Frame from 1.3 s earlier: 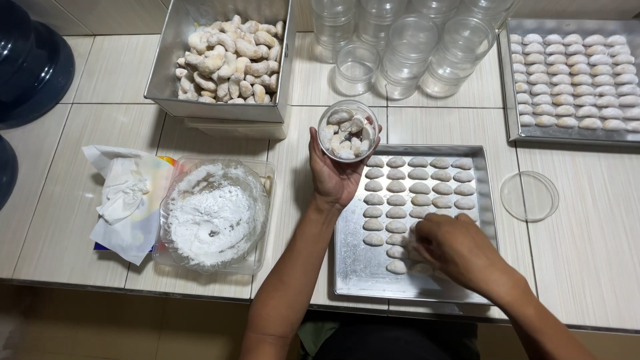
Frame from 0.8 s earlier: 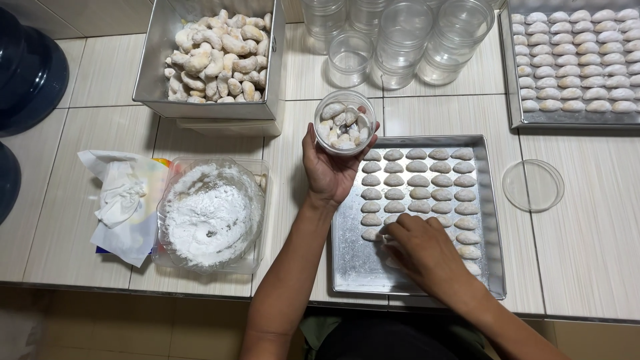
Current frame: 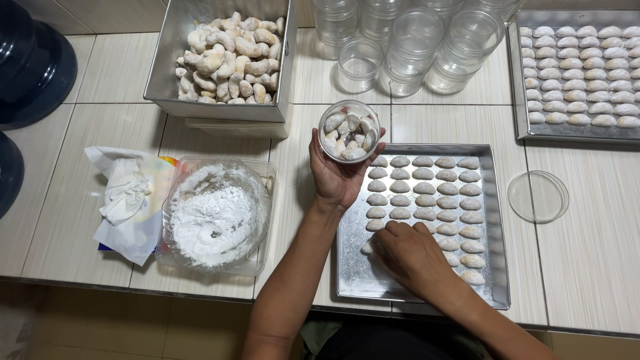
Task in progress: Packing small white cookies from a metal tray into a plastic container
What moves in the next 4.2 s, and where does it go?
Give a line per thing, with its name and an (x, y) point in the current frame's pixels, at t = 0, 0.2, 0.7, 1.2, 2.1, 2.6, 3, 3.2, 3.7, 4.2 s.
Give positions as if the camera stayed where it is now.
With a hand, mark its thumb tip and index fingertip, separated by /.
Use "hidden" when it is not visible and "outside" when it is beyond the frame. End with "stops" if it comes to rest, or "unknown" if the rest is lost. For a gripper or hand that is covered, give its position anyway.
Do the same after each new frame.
small white crescent cookie: (368, 248) (385, 231) (375, 125) hidden hidden hidden hidden hidden hidden hidden
left hand: (315, 130)/(346, 112) (316, 129)/(347, 113) (331, 140)/(351, 108) (331, 140)/(351, 114) (333, 142)/(342, 105) (314, 129)/(336, 106) (311, 131)/(336, 115) (312, 130)/(343, 117) (322, 127)/(356, 118) (323, 130)/(360, 119)
right hand: (373, 255)/(384, 250) (396, 239)/(391, 224) (390, 138)/(385, 119) (370, 122)/(371, 112) (371, 120)/(372, 111) (387, 144)/(390, 133) (429, 250)/(422, 239) (434, 252)/(424, 243) (396, 242)/(393, 233) (388, 235)/(385, 234)

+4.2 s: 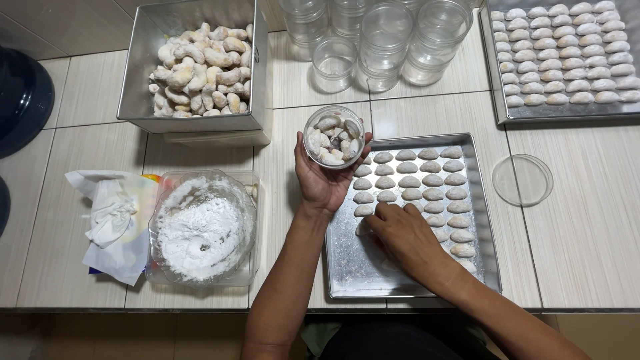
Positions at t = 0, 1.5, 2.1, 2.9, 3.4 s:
clear round plastic jar of cookies: (334, 137) (354, 161) (356, 162) (347, 141) (342, 137)
left hand: (299, 134)/(336, 119) (329, 139)/(372, 145) (333, 143)/(369, 142) (312, 134)/(359, 127) (310, 140)/(341, 117)
right hand: (374, 233)/(372, 232) (366, 164)/(363, 151) (367, 159)/(360, 148) (424, 232)/(430, 228) (391, 225)/(396, 218)

